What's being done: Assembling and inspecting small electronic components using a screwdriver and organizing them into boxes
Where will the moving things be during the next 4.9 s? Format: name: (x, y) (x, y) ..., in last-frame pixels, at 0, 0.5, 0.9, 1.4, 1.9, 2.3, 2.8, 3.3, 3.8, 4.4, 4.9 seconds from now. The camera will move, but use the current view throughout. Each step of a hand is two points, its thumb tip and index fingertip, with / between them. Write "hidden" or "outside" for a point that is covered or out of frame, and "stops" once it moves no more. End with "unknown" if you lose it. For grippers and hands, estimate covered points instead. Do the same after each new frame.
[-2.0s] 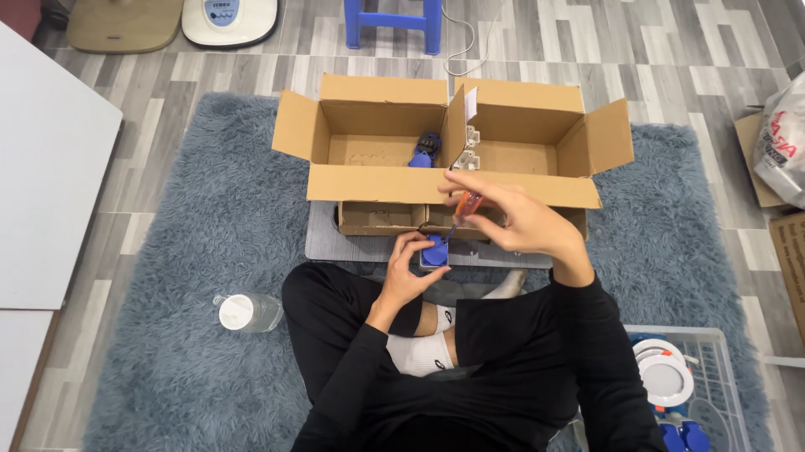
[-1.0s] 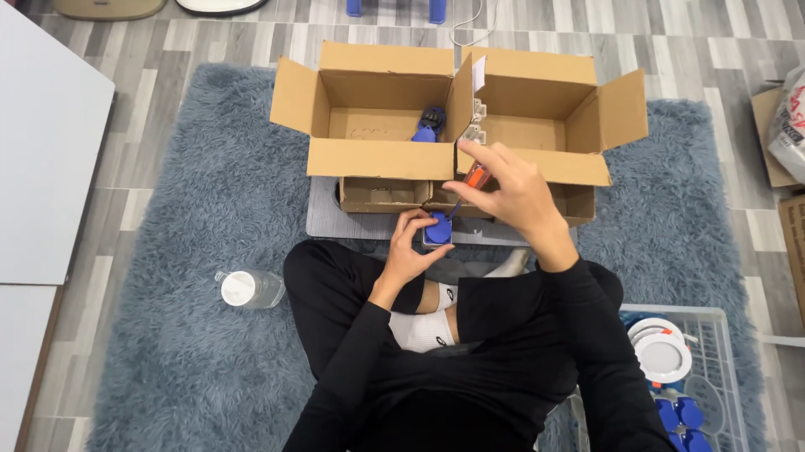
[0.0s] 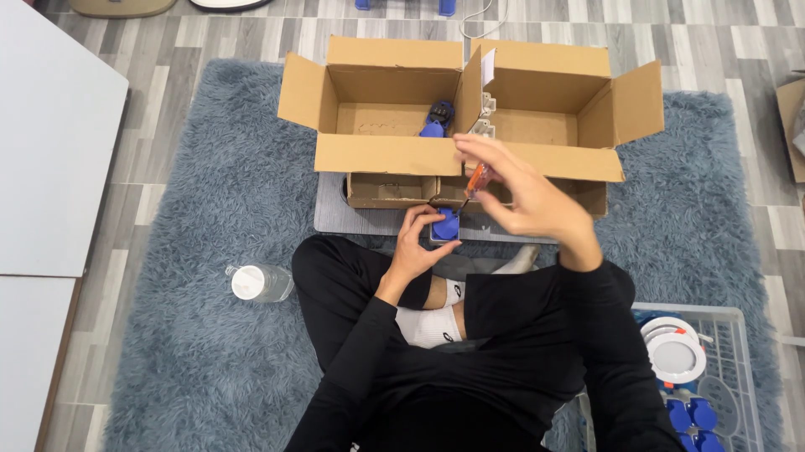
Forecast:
orange-handled screwdriver: (473, 186) (476, 185) (474, 182) (473, 182) (477, 181) (478, 188) (473, 182) (474, 183) (486, 185) (440, 192) (454, 188)
right hand: (480, 196)/(457, 144) (453, 183)/(461, 143) (476, 191)/(460, 146) (470, 196)/(459, 153) (465, 184)/(478, 145) (466, 196)/(470, 153) (472, 197)/(466, 157) (468, 194)/(470, 146) (480, 181)/(507, 141) (435, 197)/(447, 177) (458, 189)/(473, 165)

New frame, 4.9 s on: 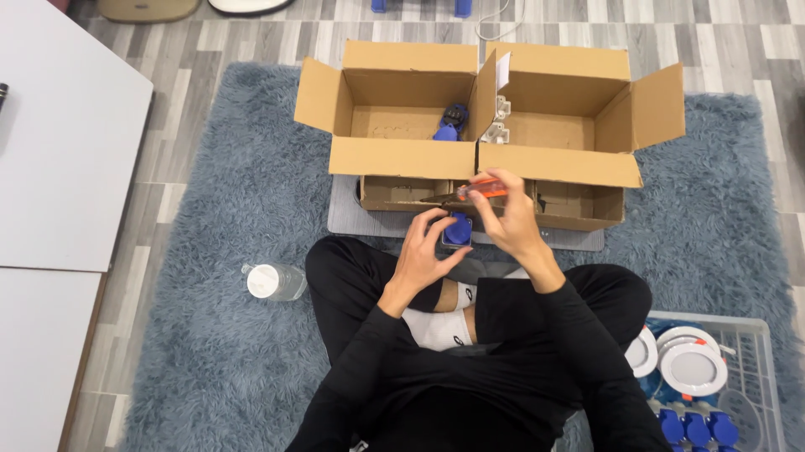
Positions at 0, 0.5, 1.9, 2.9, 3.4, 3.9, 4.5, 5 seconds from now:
orange-handled screwdriver: (469, 192) (515, 190) (523, 197) (523, 205) (471, 226) (431, 208) (445, 217) (451, 223)
left hand: (468, 247)/(456, 218) (424, 205)/(423, 181) (422, 202)/(423, 197) (429, 225)/(433, 220) (471, 241)/(474, 209) (446, 220)/(420, 182) (458, 224)/(451, 197) (465, 233)/(465, 203)
right hand: (473, 193)/(489, 169) (546, 186)/(579, 166) (556, 194)/(588, 176) (551, 203)/(589, 166) (457, 237)/(478, 194) (468, 237)/(474, 213) (451, 246)/(457, 229) (451, 247)/(457, 232)

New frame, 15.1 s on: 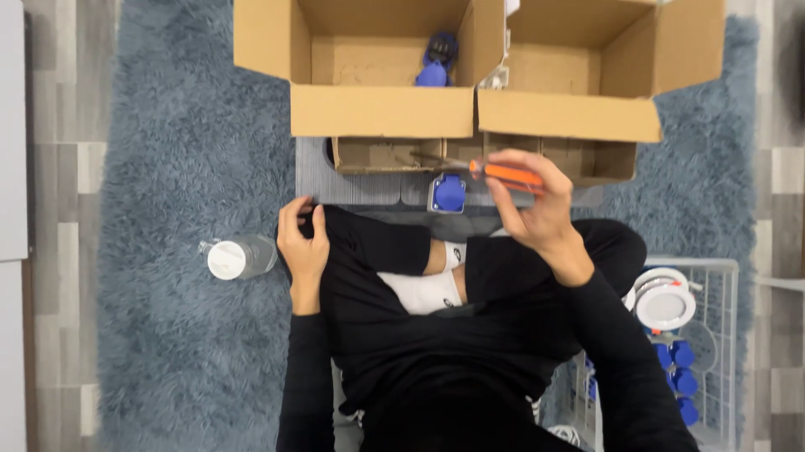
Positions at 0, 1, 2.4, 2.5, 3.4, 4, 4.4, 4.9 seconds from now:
orange-handled screwdriver: (484, 169) (517, 178) (557, 195) (573, 200) (531, 204) (517, 216) (521, 220) (515, 217)
left hand: (319, 206)/(310, 199) (372, 198)/(362, 171) (431, 218)/(432, 208) (451, 240)/(445, 205) (460, 224)/(445, 193) stops
right hand: (485, 182)/(507, 164) (536, 181)/(588, 161) (592, 191)/(660, 149) (599, 194)/(674, 146) (533, 212)/(575, 163) (498, 212)/(530, 173) (520, 227)/(518, 188) (505, 217)/(511, 178)

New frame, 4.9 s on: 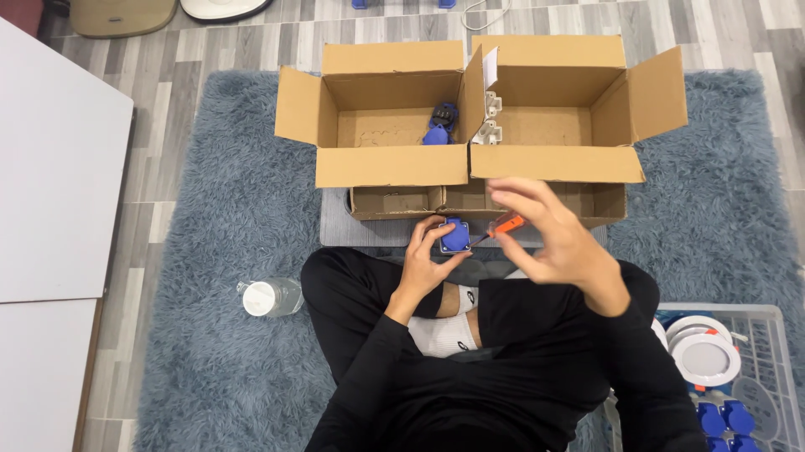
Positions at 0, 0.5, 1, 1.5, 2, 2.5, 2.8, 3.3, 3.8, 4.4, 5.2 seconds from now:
orange-handled screwdriver: (501, 227) (500, 227) (495, 230) (494, 233) (491, 228) (498, 234) (497, 231) (499, 246) (496, 238) (499, 241) (461, 383)
right hand: (496, 230)/(491, 193) (484, 230)/(487, 193) (502, 241)/(480, 206) (479, 234)/(478, 195) (487, 234)/(475, 197) (497, 242)/(474, 206) (490, 236)/(479, 205) (505, 253)/(478, 219) (476, 233)/(482, 202) (480, 229)/(495, 201) (480, 377)/(485, 368)

